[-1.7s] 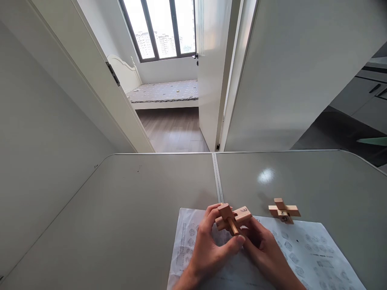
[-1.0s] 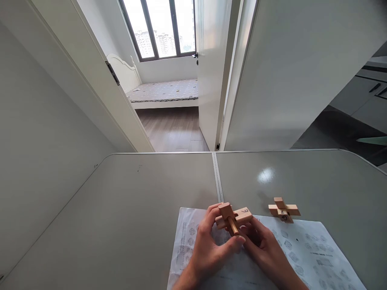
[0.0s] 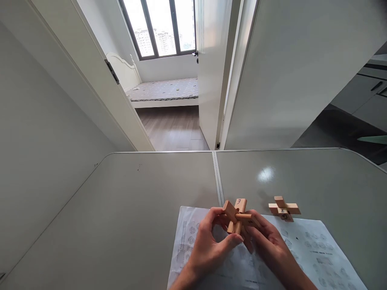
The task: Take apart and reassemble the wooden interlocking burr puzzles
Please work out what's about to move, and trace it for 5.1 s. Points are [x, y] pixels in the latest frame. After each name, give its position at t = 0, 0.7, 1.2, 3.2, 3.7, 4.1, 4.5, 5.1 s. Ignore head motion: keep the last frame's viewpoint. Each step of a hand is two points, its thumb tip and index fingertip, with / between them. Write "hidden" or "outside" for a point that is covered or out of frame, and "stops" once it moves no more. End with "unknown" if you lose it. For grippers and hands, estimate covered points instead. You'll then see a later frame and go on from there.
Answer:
notched wooden puzzle slat: [238, 222] [235, 220] [237, 225] [240, 226] [229, 242] [226, 247] stops
wooden puzzle slat with closed oval slot: [238, 215] [238, 217] [242, 221] [216, 209] [209, 205] [208, 204] stops
notched wooden puzzle slat: [242, 217] [243, 219] [246, 221] [213, 208] [216, 199] [215, 199] [212, 197] [212, 202]
left hand: [243, 238]/[234, 219] [246, 241]/[234, 226] [254, 251]/[236, 227] [213, 211]/[214, 219] [201, 203]/[212, 215] [200, 202]/[214, 206] [197, 199]/[212, 199] [197, 198]/[209, 198]
right hand: [247, 223]/[243, 230] [249, 222]/[240, 221] [253, 222]/[248, 231] [248, 216]/[244, 228] [235, 228]/[238, 244] [229, 235]/[233, 250] stops

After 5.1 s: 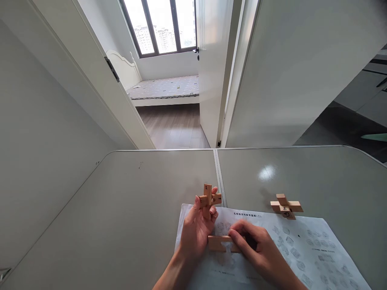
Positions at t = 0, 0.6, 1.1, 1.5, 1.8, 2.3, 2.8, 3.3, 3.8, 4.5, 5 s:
notched wooden puzzle slat: [227, 243] [228, 242] [230, 231] [228, 233] [234, 234] stops
wooden puzzle slat with closed oval slot: [207, 201] [208, 200] [207, 202] [211, 204] [220, 210] [223, 214] [221, 212] [223, 214] [225, 216] [226, 217] [224, 214]
notched wooden puzzle slat: [213, 199] [214, 199] [217, 200] [221, 203] [229, 209] [233, 214] [232, 215] [233, 215] [235, 216] stops
left hand: [198, 195]/[210, 195] [201, 196]/[208, 197] [200, 196]/[209, 198] [205, 198]/[216, 200] [215, 203]/[229, 206] [219, 207]/[234, 212] [220, 207]/[232, 211] [221, 207]/[231, 212] [221, 210]/[230, 216] [223, 212]/[227, 219] [223, 209]/[229, 218]
right hand: [230, 232]/[233, 246] [231, 230]/[234, 243] [236, 220]/[235, 227] [237, 221]/[236, 221] [241, 218]/[239, 209] [240, 218]/[235, 213] [240, 217]/[236, 214] [241, 216]/[237, 214] [243, 215]/[238, 217] stops

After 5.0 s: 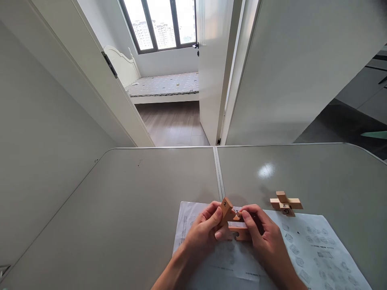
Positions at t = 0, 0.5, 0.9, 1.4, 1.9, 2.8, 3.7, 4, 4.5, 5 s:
notched wooden puzzle slat: [235, 233] [235, 233] [235, 233] [239, 242] [238, 240] [237, 244] stops
wooden puzzle slat with closed oval slot: [223, 212] [222, 210] [221, 209] [226, 210] [218, 202] hidden hidden [227, 208] stops
notched wooden puzzle slat: [234, 216] [233, 215] [251, 212] [256, 215] [252, 215] [250, 216] [249, 217] [244, 218] [234, 222] [231, 224]
right hand: [243, 213]/[239, 216] [245, 214]/[241, 217] [265, 205]/[258, 210] [267, 204]/[261, 211] [264, 204]/[257, 211] [263, 204]/[256, 211] [262, 205]/[256, 212] [257, 205]/[252, 214] [240, 214]/[235, 216] [234, 219]/[229, 220]

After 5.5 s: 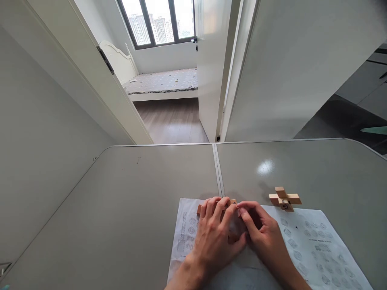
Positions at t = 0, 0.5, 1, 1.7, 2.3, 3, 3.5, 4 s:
notched wooden puzzle slat: [233, 238] [234, 235] [224, 221] [206, 215] stops
wooden puzzle slat with closed oval slot: [231, 202] [224, 204] [218, 206] [206, 193] stops
notched wooden puzzle slat: [212, 212] [218, 212] [199, 209] [197, 205] stops
left hand: [241, 231]/[240, 206] [240, 230]/[238, 210] [229, 213]/[224, 205] [219, 203]/[205, 177] [160, 170]/[152, 164] [166, 159]/[155, 170] [178, 161]/[166, 163] [179, 159]/[168, 161]
right hand: [240, 209]/[237, 211] [243, 208]/[238, 209] [245, 206]/[240, 209] [247, 206]/[241, 208] [260, 202]/[276, 220] [322, 188]/[373, 208] [298, 207]/[278, 188] [285, 206]/[281, 201]

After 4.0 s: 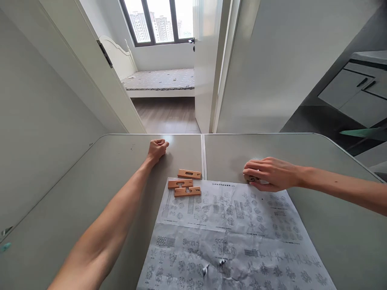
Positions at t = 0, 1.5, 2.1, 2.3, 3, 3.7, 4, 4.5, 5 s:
cross-shaped burr puzzle of square wooden bars: [252, 176] [226, 186] [219, 189] [216, 190] [211, 184] [218, 184] stops
left hand: [168, 146]/[158, 147] [232, 189]/[227, 173] [207, 179]/[217, 183] [201, 177]/[217, 186] [205, 178]/[212, 174] [226, 192]/[214, 172] [227, 193]/[214, 172] [225, 193]/[215, 178] [223, 189]/[221, 178]
right hand: [251, 181]/[249, 179] [234, 175]/[226, 179] [227, 176]/[219, 180] [221, 179]/[218, 183] [218, 182]/[213, 179] [225, 179]/[221, 174] [226, 177]/[222, 178] [234, 172]/[232, 180] [223, 181]/[222, 183]

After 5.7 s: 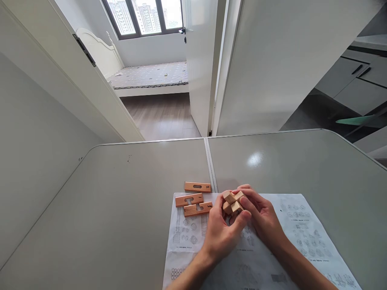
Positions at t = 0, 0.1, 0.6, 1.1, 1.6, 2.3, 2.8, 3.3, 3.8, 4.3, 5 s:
cross-shaped burr puzzle of square wooden bars: [233, 203] [233, 204] [235, 207] [236, 208] [239, 211] [245, 219] [249, 228] [249, 226] [247, 217] [245, 217] [245, 211]
left hand: [249, 211]/[240, 197] [248, 211]/[240, 197] [252, 215]/[242, 200] [252, 217]/[244, 206] [253, 220]/[246, 211] [244, 218]/[253, 233] [246, 237]/[243, 243] [242, 227]/[251, 244] [254, 228]/[253, 226] [251, 226]/[251, 227] [266, 237]/[245, 195]
right hand: [241, 198]/[234, 197] [242, 198]/[234, 198] [244, 200]/[233, 199] [244, 202]/[233, 201] [245, 205]/[234, 203] [248, 207]/[235, 211] [254, 218]/[240, 223] [255, 214]/[239, 222] [249, 207]/[237, 212] [247, 208]/[233, 207] [252, 195]/[234, 189]

